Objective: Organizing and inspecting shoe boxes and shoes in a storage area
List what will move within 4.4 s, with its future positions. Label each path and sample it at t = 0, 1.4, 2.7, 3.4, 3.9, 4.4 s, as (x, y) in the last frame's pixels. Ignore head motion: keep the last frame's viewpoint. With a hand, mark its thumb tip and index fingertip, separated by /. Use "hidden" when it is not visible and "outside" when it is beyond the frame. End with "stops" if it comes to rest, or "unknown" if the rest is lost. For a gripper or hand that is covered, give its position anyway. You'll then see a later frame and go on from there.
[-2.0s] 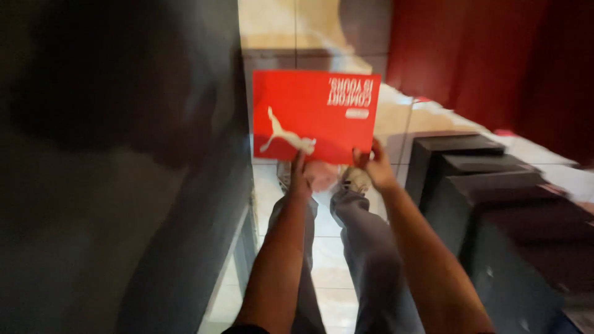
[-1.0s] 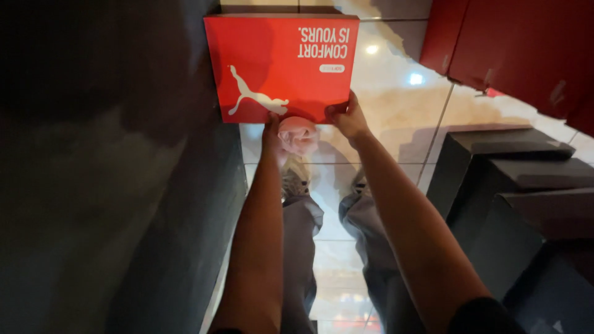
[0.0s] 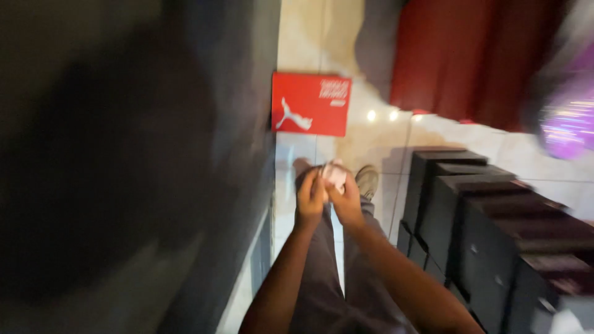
pink cleaning cloth: (334, 176) outside outside outside outside outside
left hand: (322, 178)/(317, 167) outside outside outside outside outside
right hand: (326, 182)/(331, 175) outside outside outside outside outside

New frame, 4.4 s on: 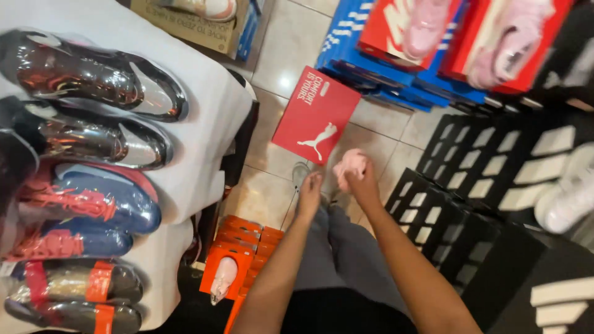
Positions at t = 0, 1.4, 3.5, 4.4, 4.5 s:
red Puma shoe box: (316, 115) (335, 182) (566, 329) (572, 327) (574, 321)
pink cleaning cloth: (350, 168) (408, 187) outside outside outside
left hand: (318, 174)/(318, 171) (288, 177)/(278, 167) outside outside outside
right hand: (343, 169)/(358, 152) (387, 188)/(403, 172) outside outside outside

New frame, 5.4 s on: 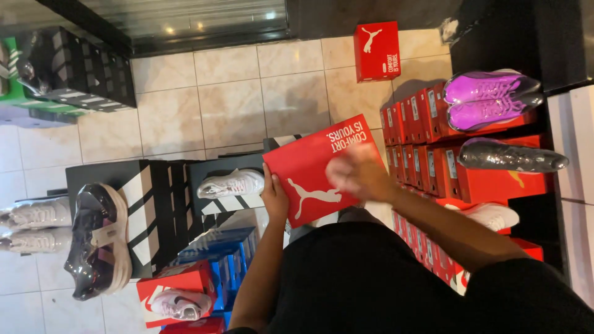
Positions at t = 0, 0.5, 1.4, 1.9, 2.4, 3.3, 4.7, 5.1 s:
red Puma shoe box: (323, 170) (328, 168) (327, 167) (326, 164) (321, 173) (328, 172) (345, 209) (351, 221)
pink cleaning cloth: (342, 173) (331, 187) (384, 193) (376, 197) (301, 242) (269, 169) (352, 250) (388, 223)
left hand: (275, 178)/(264, 164) (275, 177)/(264, 164) (275, 174)/(264, 161) (275, 172)/(264, 159) (269, 177)/(259, 164) (267, 152)/(260, 153) (364, 271)/(375, 244) (399, 242)/(401, 219)
right hand: (335, 181)/(329, 172) (329, 211)/(312, 195) (375, 186)/(376, 182) (349, 194)/(364, 190) (299, 238)/(293, 243) (348, 172)/(373, 125) (458, 251)/(438, 229) (458, 261)/(435, 231)

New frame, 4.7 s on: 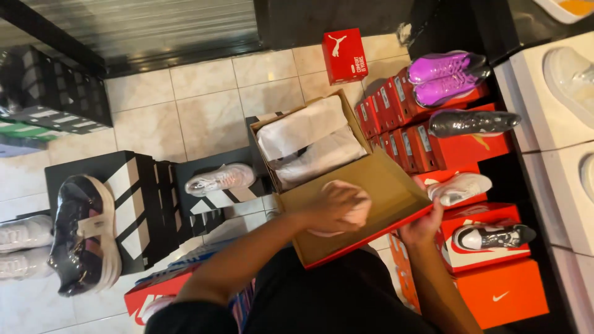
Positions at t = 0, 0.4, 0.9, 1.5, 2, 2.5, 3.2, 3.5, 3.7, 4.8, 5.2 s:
red Puma shoe box: (334, 176) (341, 185) (345, 195) (337, 178) (338, 171) (334, 175) (337, 178) (336, 179) (337, 179) (299, 130) (301, 141)
pink cleaning cloth: (345, 206) (376, 187) (342, 201) (286, 98) (283, 111) (359, 165) (327, 185) (335, 227) (311, 203) (217, 116) (242, 126)
left hand: (359, 224)/(366, 197) (388, 203)/(388, 183) (343, 182)/(342, 170) (289, 78)/(287, 85) (287, 113)/(293, 109) (377, 181)/(374, 162) (338, 205)/(334, 184) (343, 256)/(346, 240) (324, 212)/(317, 194) (212, 108)/(215, 94) (249, 110)/(254, 105)
right hand: (443, 196)/(422, 182) (444, 205)/(420, 185) (420, 202)/(416, 195) (422, 212)/(414, 200) (427, 200)/(414, 188) (421, 202)/(409, 183) (423, 204)/(410, 183) (424, 202)/(411, 182) (423, 201)/(411, 181) (332, 101)/(351, 88) (323, 117)/(348, 109)

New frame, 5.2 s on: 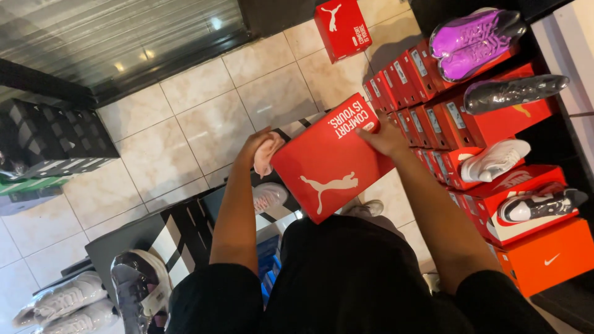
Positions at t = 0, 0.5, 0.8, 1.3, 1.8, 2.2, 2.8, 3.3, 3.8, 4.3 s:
red Puma shoe box: (332, 159) (339, 166) (349, 169) (347, 164) (354, 169) (351, 162) (351, 148) (361, 159) (366, 161) (422, 140)
pink cleaning cloth: (266, 154) (270, 162) (274, 172) (288, 194) (302, 206) (303, 204) (317, 207) (356, 239) (310, 224) (343, 200)
left hand: (270, 137)/(272, 128) (280, 143)/(280, 134) (283, 158)/(285, 147) (311, 205)/(291, 178) (319, 216)/(302, 184) (308, 206)/(308, 186) (315, 181)/(300, 180) (349, 218)/(340, 215) (319, 199)/(314, 193) (346, 180)/(355, 175)
right hand: (355, 133)/(376, 115) (362, 146)/(376, 139) (382, 149)/(386, 143) (386, 127)/(383, 122) (395, 127)/(386, 134) (389, 125)/(383, 133) (376, 123)/(375, 108) (370, 122)/(365, 100) (393, 191)/(391, 174) (469, 182)/(458, 168)

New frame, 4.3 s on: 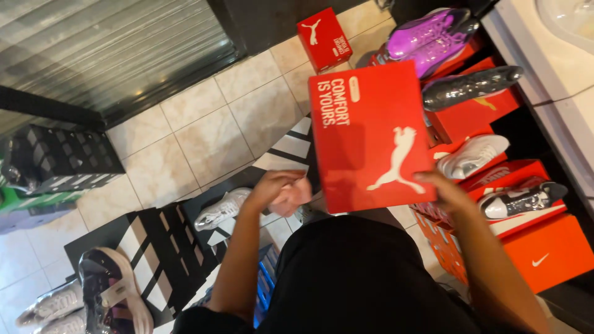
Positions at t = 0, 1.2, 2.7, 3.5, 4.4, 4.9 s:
red Puma shoe box: (371, 136) outside outside (324, 18) (328, 21) (334, 25)
pink cleaning cloth: (291, 197) (373, 63) (295, 5) (288, 13) (296, 23) (305, 19)
left hand: (293, 178)/(303, 173) (381, 19)/(369, 14) outside (293, 9)/(297, 3) (303, 10)/(304, 13) (306, 7)/(306, 14)
right hand: (416, 174)/(411, 162) (478, 28)/(480, 17) outside (337, 37)/(345, 39) (344, 32)/(346, 44) (326, 24)/(334, 23)

